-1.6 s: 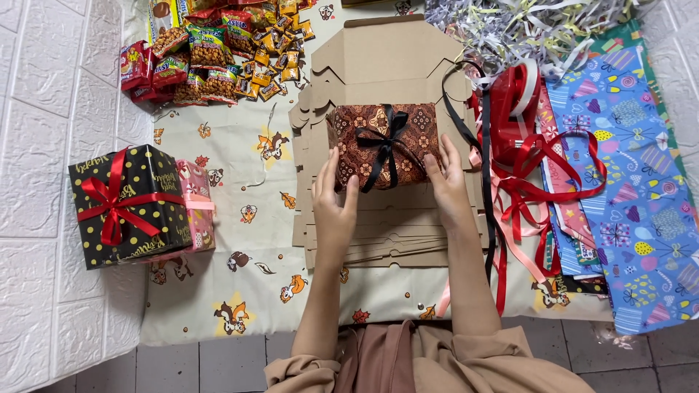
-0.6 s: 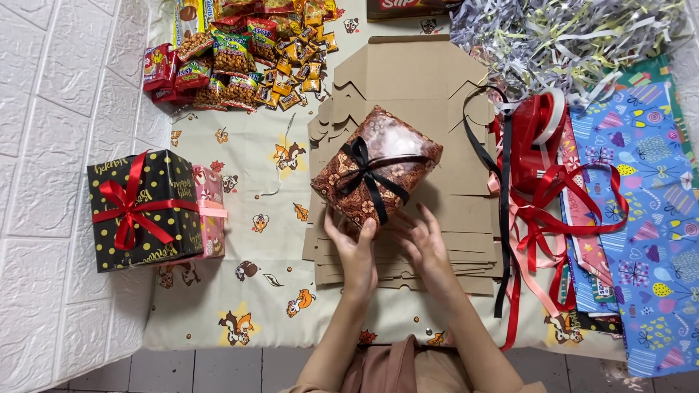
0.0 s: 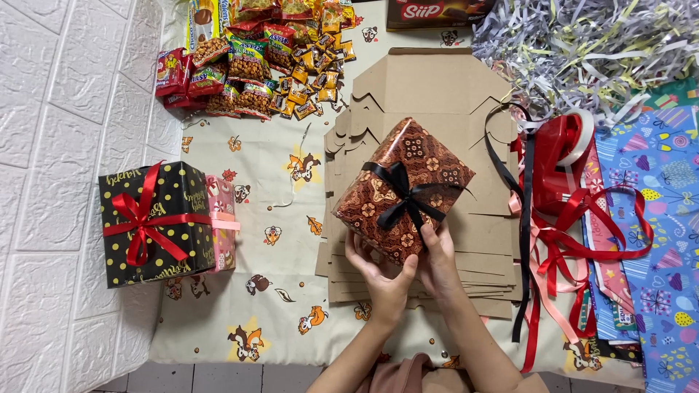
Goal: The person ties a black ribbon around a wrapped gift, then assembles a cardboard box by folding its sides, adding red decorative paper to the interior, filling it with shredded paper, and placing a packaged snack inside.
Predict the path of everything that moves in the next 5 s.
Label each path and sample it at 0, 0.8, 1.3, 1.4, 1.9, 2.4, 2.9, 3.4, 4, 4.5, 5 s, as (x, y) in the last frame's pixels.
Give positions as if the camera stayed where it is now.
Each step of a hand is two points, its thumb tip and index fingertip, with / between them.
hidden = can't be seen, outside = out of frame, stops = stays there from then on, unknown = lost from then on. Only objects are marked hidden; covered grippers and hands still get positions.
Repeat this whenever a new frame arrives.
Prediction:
brown batik gift with black bow: (404, 191) (380, 139) (439, 158) (443, 160) (419, 175) (404, 184) (388, 192) (299, 202) (261, 212) stops
left hand: (412, 255)/(353, 228) (349, 179)/(310, 137) (442, 231)/(435, 192) (450, 232)/(449, 194) (389, 188)/(370, 177) (383, 191)/(354, 161) (377, 183)/(334, 142) (254, 245)/(253, 234) (239, 270)/(226, 268) (230, 288)/(213, 294) (383, 235)/(396, 225)
right hand: (424, 226)/(427, 203) (451, 189)/(460, 177) (488, 214)/(485, 174) (473, 210)/(486, 183) (479, 217)/(446, 195) (433, 218)/(443, 186) (419, 221)/(426, 186) (328, 216)/(337, 197) (273, 231)/(296, 206) (297, 256)/(290, 233) (467, 194)/(472, 169)

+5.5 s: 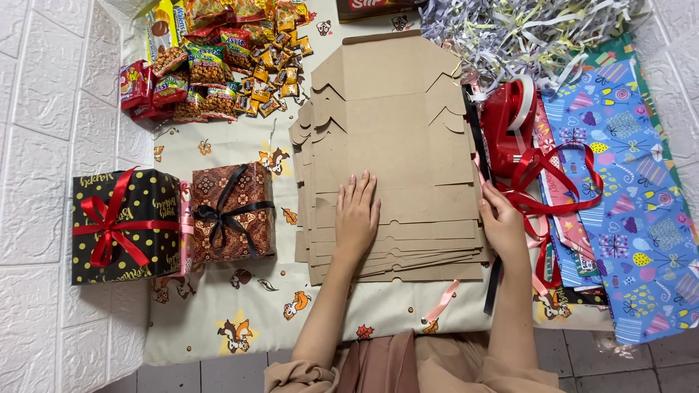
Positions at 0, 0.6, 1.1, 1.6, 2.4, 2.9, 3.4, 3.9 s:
loose black ribbon: (486, 180) (482, 160) stops
left hand: (379, 201)/(375, 178) (380, 196)/(375, 172) (380, 197)/(374, 172) (401, 205)/(374, 171) stops
right hand: (481, 202)/(483, 184) (453, 215)/(478, 191) (392, 224)/(417, 183) (426, 197)/(412, 182) (404, 190)/(411, 166) stops

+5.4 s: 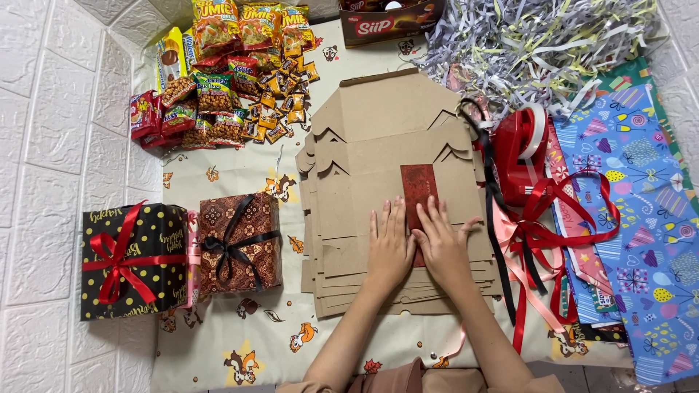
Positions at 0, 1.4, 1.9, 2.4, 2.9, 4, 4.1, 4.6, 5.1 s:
left hand: (414, 236)/(406, 202) (410, 236)/(412, 205) (410, 235)/(412, 205) (410, 235)/(411, 206) (410, 235)/(412, 206) (411, 224)/(412, 202) (414, 211)/(413, 191) (417, 206)/(413, 185) (417, 205)/(413, 185)
right hand: (412, 232)/(416, 206) (410, 230)/(417, 204) (410, 230)/(417, 203) (411, 230)/(417, 204) (410, 231)/(417, 204) (415, 220)/(417, 200) (417, 207)/(416, 194) (441, 146)/(457, 121) (439, 136)/(446, 130)

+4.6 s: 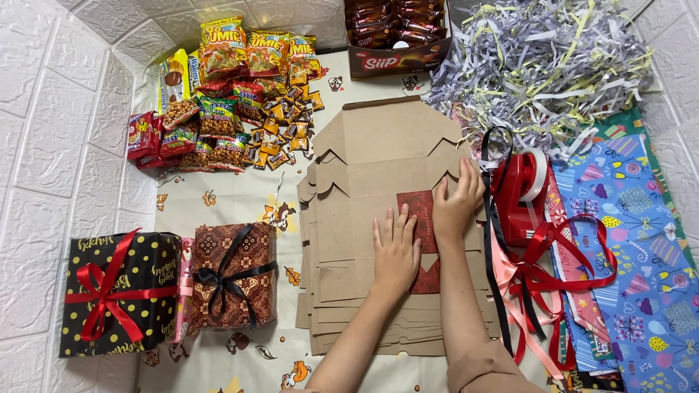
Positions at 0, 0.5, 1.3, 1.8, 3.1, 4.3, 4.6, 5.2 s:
left hand: (419, 241)/(415, 219) (419, 240)/(415, 218) (420, 241)/(415, 219) (419, 243)/(412, 223) (403, 236)/(401, 225) (349, 296)/(333, 276) (350, 297)/(339, 276) (369, 289)/(361, 261)
right hand: (445, 182)/(461, 159) (443, 172)/(450, 167) (423, 182)/(419, 165) (400, 193)/(411, 166) (398, 204)/(412, 178) (401, 208)/(412, 184) stops

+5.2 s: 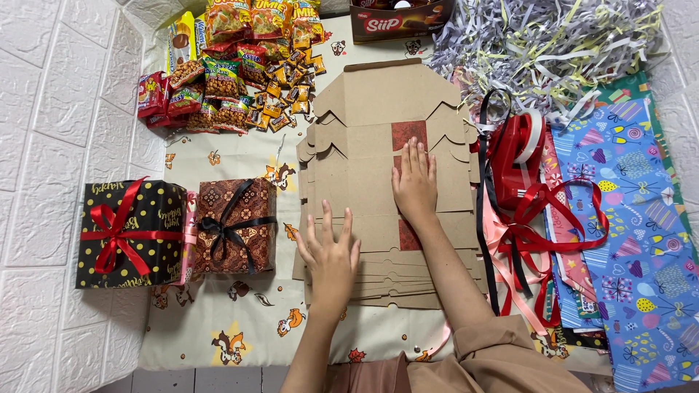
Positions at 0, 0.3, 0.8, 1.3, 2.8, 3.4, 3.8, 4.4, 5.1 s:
left hand: (357, 241)/(350, 213) (363, 257)/(347, 218) (403, 259)/(380, 226) (370, 222)/(359, 207) (366, 216)/(338, 196) (350, 204)/(329, 182) (341, 208)/(323, 184) (387, 201)/(381, 187) (379, 179)/(357, 159)

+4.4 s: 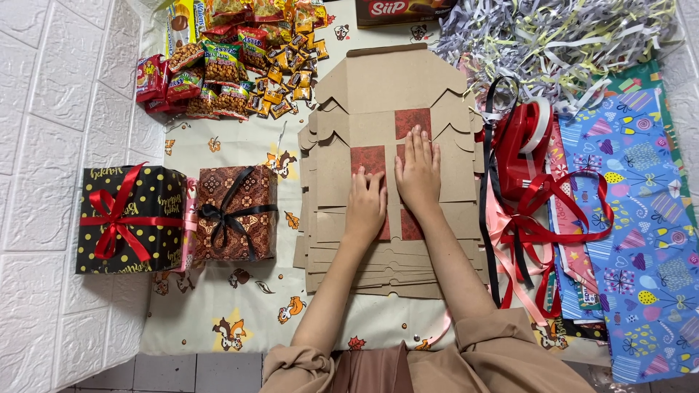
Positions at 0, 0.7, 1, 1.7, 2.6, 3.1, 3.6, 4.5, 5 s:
left hand: (389, 188)/(382, 174) (381, 166)/(359, 146) (372, 168)/(357, 152) (372, 168)/(362, 144) (398, 152)/(400, 122) (408, 148)/(396, 123) (407, 151)/(396, 123) (406, 153)/(395, 124) (376, 139)/(374, 126)
right hand: (396, 158)/(408, 134) (396, 161)/(407, 137) (396, 164)/(408, 140) (396, 163)/(409, 139) (413, 111)/(412, 122) (433, 106)/(464, 78) (430, 98)/(443, 68) (424, 103)/(430, 73) (392, 112)/(398, 89)

